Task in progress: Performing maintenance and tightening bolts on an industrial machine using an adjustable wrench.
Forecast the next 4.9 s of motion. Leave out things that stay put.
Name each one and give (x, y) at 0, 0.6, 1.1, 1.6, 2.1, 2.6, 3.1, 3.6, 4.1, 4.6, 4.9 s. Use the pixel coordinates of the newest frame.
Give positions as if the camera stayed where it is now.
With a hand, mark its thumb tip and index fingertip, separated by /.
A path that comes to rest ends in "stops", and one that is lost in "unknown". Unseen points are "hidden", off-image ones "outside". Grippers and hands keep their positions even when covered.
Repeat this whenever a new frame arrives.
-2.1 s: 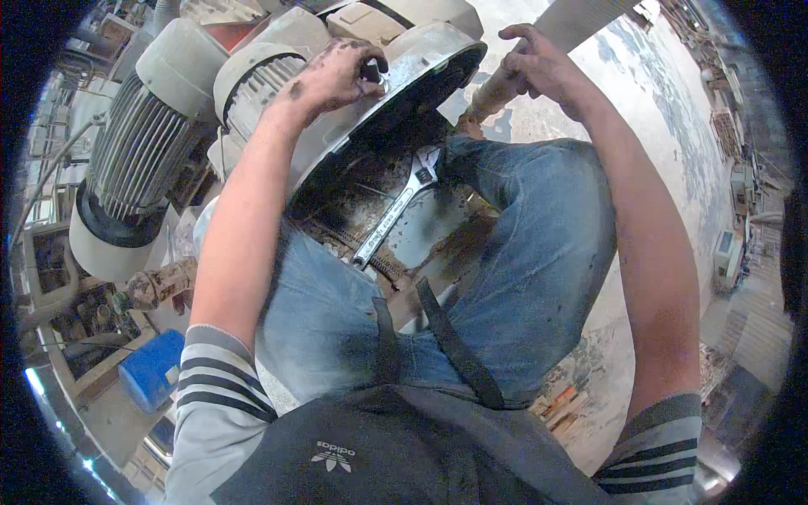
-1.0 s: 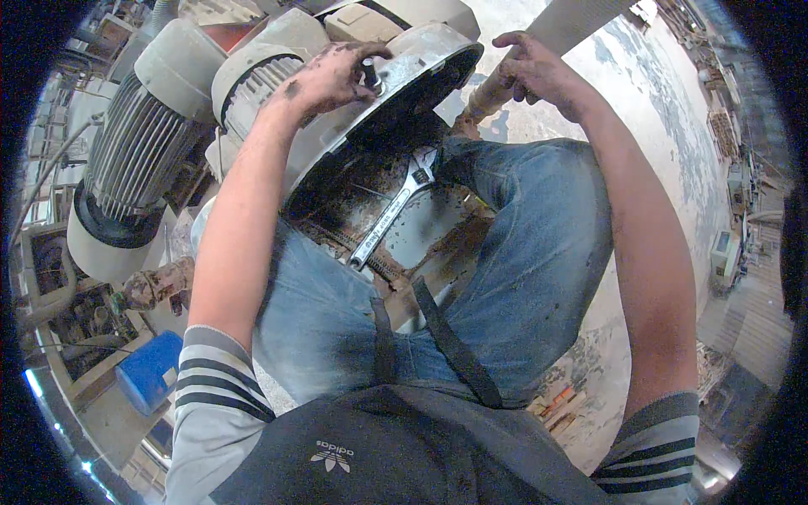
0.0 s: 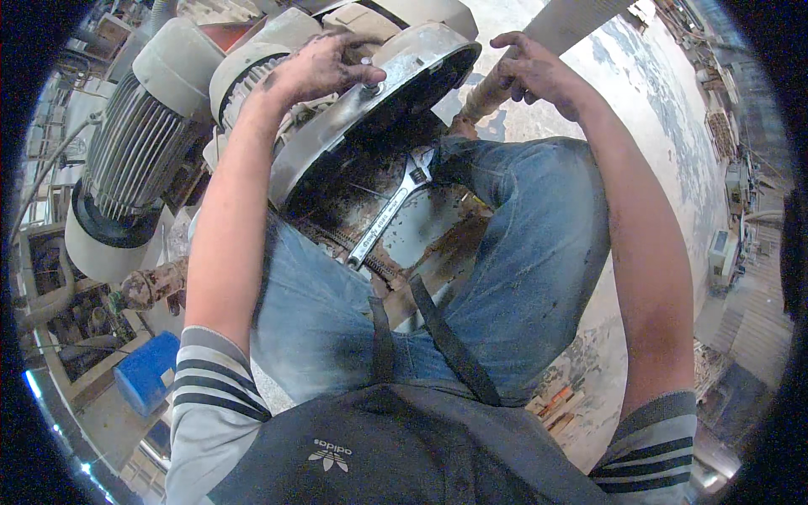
large silver adjustable wrench: (395, 202) (395, 202) (395, 202) (395, 202) (392, 215) (400, 227) (457, 241) (468, 113) (444, 80) (413, 88) (405, 79)
left hand: (389, 67)/(375, 47) (374, 93)/(367, 62) (374, 92)/(366, 61) (379, 89)/(368, 66) (380, 81)/(379, 64) (367, 84)/(385, 55) (352, 79)/(367, 42) (432, 206)/(411, 198) (413, 111)/(407, 138) (417, 115)/(412, 133) (417, 116)/(410, 122)
right hand: (502, 67)/(495, 48) (503, 68)/(493, 49) (501, 72)/(491, 58) (502, 75)/(494, 60) (397, 207)/(421, 209) (422, 204)/(426, 214) (480, 265)/(509, 214) (522, 105)/(575, 87) (467, 90)/(495, 93) (427, 68)/(463, 105) (446, 68)/(481, 94)

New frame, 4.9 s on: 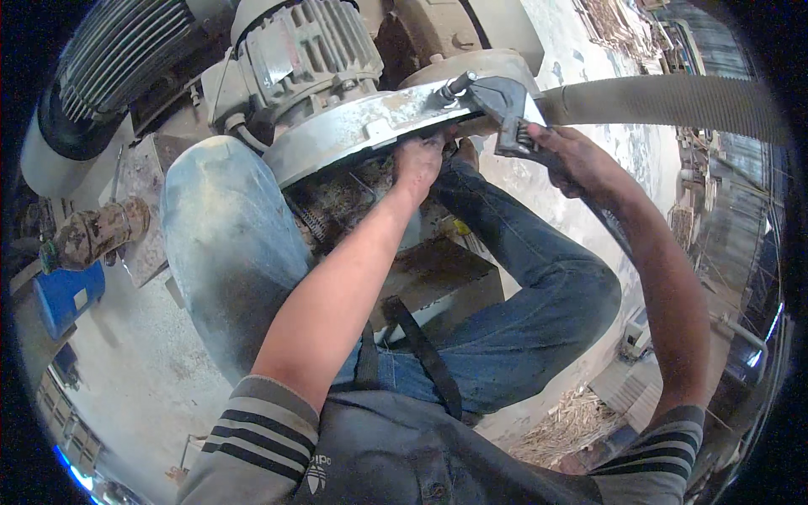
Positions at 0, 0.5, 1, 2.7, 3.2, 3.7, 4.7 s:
large silver adjustable wrench: (545, 154) (531, 116) (525, 122) (518, 107) (513, 109) (509, 107) (512, 115)
left hand: (449, 131)/(435, 131) (451, 130)/(438, 141) (448, 131)/(439, 134) (449, 134)/(441, 146) (455, 132)/(447, 141) (453, 134)/(443, 151) (465, 132)/(442, 160)
right hand: (531, 121)/(539, 156) (534, 106)/(538, 109) (528, 121)/(535, 117) (530, 112)/(530, 87) (529, 110)/(529, 99) (534, 100)/(534, 96) (527, 116)/(531, 116)

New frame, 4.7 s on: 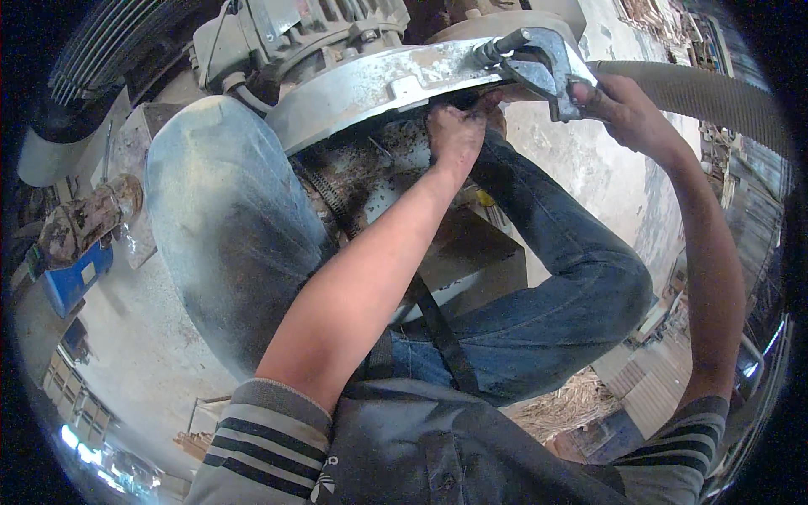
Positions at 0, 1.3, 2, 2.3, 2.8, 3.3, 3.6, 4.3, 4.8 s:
large silver adjustable wrench: (574, 88) (568, 176) (469, 196) (452, 204) (458, 216) (427, 216) (405, 211) (425, 180) (412, 175)
steel bolt with hex nut: (499, 48) (499, 48) (487, 46) (499, 45) (494, 44) (497, 51) (509, 53) (538, 69) (548, 71)
left hand: (498, 99)/(469, 127) (482, 96)/(473, 95) (456, 119)/(460, 123) (454, 142)/(456, 148) (451, 160)/(453, 165) (404, 172)/(408, 173) (395, 330)/(380, 245) (405, 325)/(389, 241) (403, 353)/(374, 244)
right hand: (573, 89)/(573, 89) (549, 135)/(558, 171) (474, 120)/(451, 146) (485, 117)/(447, 127) (478, 124)/(449, 142) (458, 125)/(431, 145) (451, 118)/(424, 125) (505, 91)/(499, 108) (516, 79)/(496, 103)

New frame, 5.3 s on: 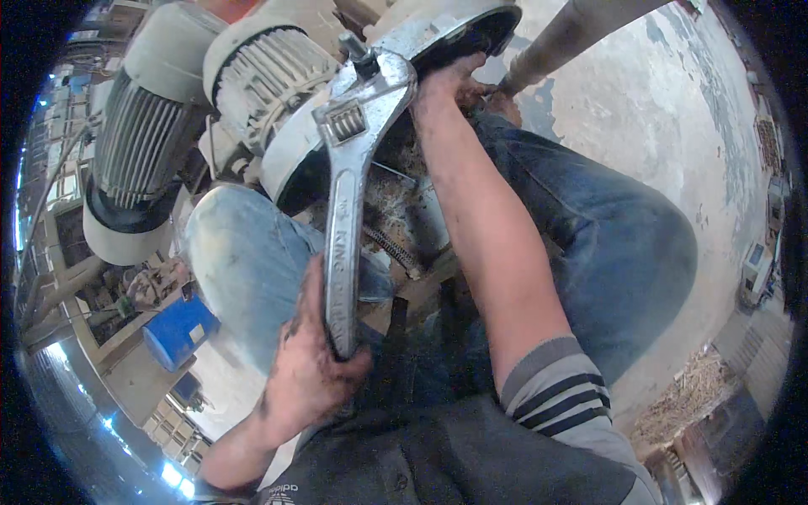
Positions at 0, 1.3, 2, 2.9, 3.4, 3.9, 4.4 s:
large silver adjustable wrench: (346, 196) (430, 300) (606, 100) (607, 76) (607, 72) (600, 72) (607, 80)
steel bolt with hex nut: (361, 57) (337, 69) (390, 50) (363, 50) (380, 55) (372, 56) (401, 50)
left hand: (358, 350)/(316, 253) (387, 404)/(373, 336) (375, 52)/(392, 33) (419, 16)/(394, 12) (426, 51)/(390, 40) (415, 24)/(392, 21) (404, 42)/(406, 30)
right hand: (483, 56)/(488, 85) (454, 207)/(428, 219) outside (658, 1)/(654, 5) stops

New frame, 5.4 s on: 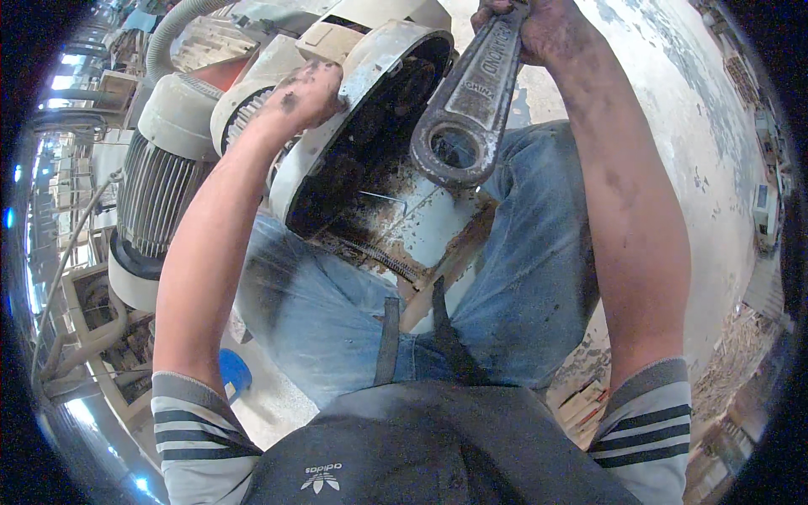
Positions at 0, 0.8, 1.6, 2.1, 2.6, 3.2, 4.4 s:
large silver adjustable wrench: (492, 57) (508, 65) (452, 193) (450, 184) (441, 178) (414, 189) (408, 197)
left hand: (340, 96)/(332, 83) (332, 100)/(330, 79) (512, 263)/(508, 254) (515, 243)/(512, 231) (507, 235)/(506, 226) (468, 250)/(461, 217) (457, 260)/(447, 222)
right hand: outside outside (395, 125)/(407, 158) (377, 126)/(402, 159) (371, 124)/(396, 154) (349, 123)/(360, 168) (342, 123)/(361, 152)

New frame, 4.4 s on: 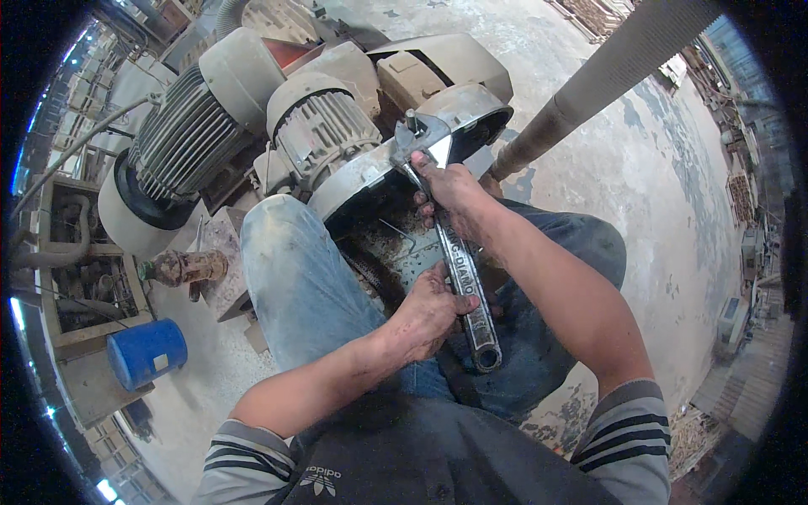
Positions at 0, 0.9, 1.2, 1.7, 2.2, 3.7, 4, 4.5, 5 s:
large silver adjustable wrench: (451, 237) (459, 243) (459, 243) (454, 240) (454, 240) (387, 240) (370, 229) (392, 278) (424, 261)
left hand: (478, 298)/(474, 266) (495, 305)/(489, 271) (492, 305)/(485, 273) (489, 300)/(483, 268) (489, 301)/(485, 269) (408, 299)/(399, 288) (381, 296)/(377, 287) (390, 347)/(383, 333) (434, 303)/(428, 293)
right hand: (414, 155)/(419, 186) (428, 163)/(424, 194) (421, 167)/(425, 196) (420, 162)/(423, 189) (417, 156)/(421, 187) (384, 190)/(382, 197) (363, 248)/(398, 253) (408, 248)/(405, 270) (417, 215)/(418, 217)

